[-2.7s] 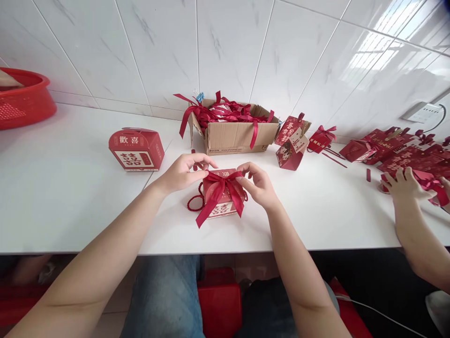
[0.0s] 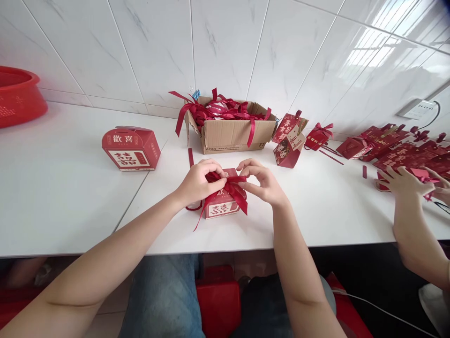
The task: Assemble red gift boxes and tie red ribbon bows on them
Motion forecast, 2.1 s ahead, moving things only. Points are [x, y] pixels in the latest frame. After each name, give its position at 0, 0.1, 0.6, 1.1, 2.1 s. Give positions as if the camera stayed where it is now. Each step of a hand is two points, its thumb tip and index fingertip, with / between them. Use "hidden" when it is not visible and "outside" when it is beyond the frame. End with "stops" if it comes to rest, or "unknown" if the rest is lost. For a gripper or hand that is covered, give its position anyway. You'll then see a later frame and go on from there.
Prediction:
left hand: [226, 181]/[225, 183] [226, 181]/[225, 183] [226, 183]/[225, 185] [218, 170]/[221, 169] [220, 168]/[219, 175]
right hand: [239, 184]/[240, 182] [239, 183]/[241, 184] [240, 170]/[248, 181] [238, 170]/[246, 181] [231, 185]/[223, 180]

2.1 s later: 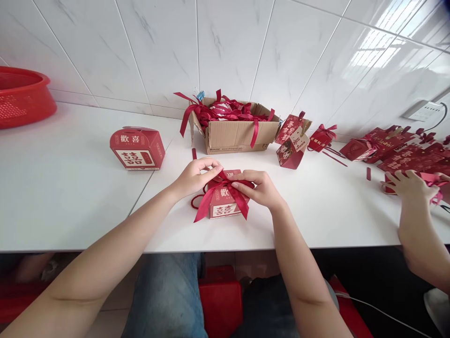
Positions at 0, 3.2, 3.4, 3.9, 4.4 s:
right hand: [235, 184]/[227, 179] [249, 190]/[237, 163] [246, 190]/[240, 172] [245, 174]/[244, 176] [238, 173]/[236, 181]

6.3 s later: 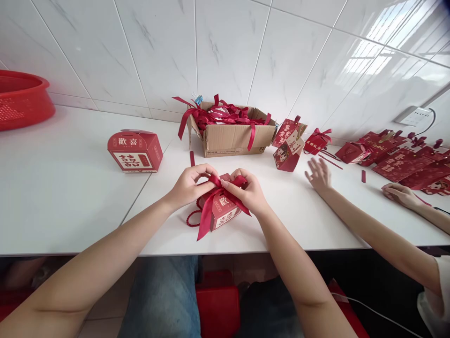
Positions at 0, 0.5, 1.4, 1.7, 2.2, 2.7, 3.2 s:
left hand: [217, 183]/[218, 181] [214, 180]/[217, 178] [209, 175]/[210, 179] [210, 178]/[211, 177] [209, 176]/[215, 178] [209, 176]/[214, 179] [211, 177]/[214, 173]

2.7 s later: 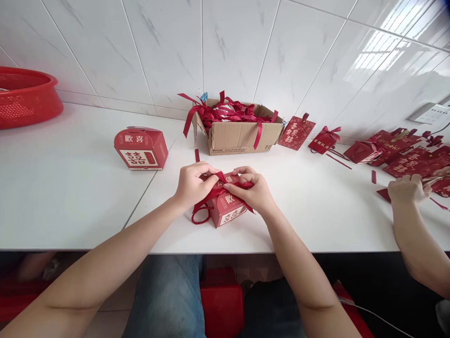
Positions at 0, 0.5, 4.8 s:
red gift box with ribbon bow and cord loop: [227, 202] [228, 202] [293, 151]
left hand: [216, 175]/[220, 177] [217, 175]/[220, 172] [207, 201]/[177, 144]
right hand: [225, 185]/[248, 192] [226, 186]/[248, 192] [310, 232]/[339, 142]

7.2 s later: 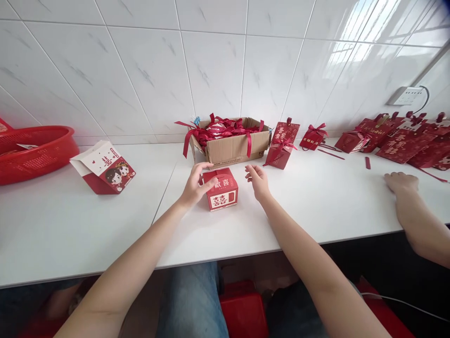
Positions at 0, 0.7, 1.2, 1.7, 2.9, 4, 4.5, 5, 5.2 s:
red gift box with double-happiness label: [221, 189] [225, 195] [226, 194] [223, 192] [224, 197] [222, 201] stops
long red satin ribbon: [249, 144] [259, 142] [280, 173] [334, 252] [273, 196] [267, 199] [244, 199] [245, 203] [245, 204]
left hand: [215, 179]/[213, 168] [220, 186]/[220, 181] [221, 186]/[220, 180] [218, 183]/[215, 175] [217, 186]/[223, 181] [205, 178]/[210, 177] [216, 187]/[215, 176] [210, 178]/[213, 175] [211, 178]/[215, 177]
right hand: [248, 164]/[246, 169] [260, 140]/[261, 144] unknown

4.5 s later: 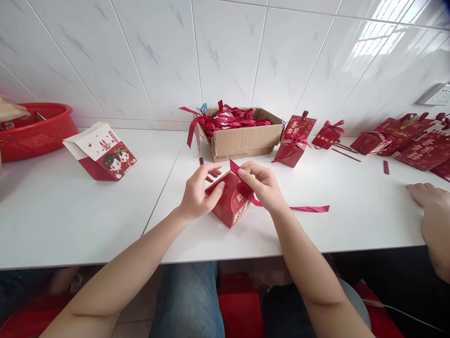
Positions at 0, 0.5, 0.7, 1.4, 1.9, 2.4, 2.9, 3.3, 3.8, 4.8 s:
red gift box with double-happiness label: [230, 199] [231, 200] [231, 201] [228, 201] [232, 202] [232, 202] [232, 202] [232, 202] [233, 209] [225, 212]
long red satin ribbon: [257, 202] [258, 206] [258, 207] [278, 205] [248, 205] [249, 200] [246, 192] [244, 184] [251, 188] [244, 174]
left hand: [223, 182]/[223, 170] [217, 172]/[220, 169] [218, 173]/[222, 171] [219, 173]/[225, 173] [188, 160]/[190, 154] [208, 165]/[192, 194] [218, 168]/[226, 179] [211, 155]/[212, 154] [236, 141]/[233, 141] [238, 111]/[235, 122]
right hand: [239, 172]/[243, 185] [233, 177]/[236, 192] [232, 177]/[236, 192] [223, 178]/[225, 186] [249, 157]/[241, 169] [281, 188]/[276, 205] [271, 197]/[270, 203] [296, 186]/[297, 189] [267, 164]/[272, 169] [257, 123]/[257, 117]

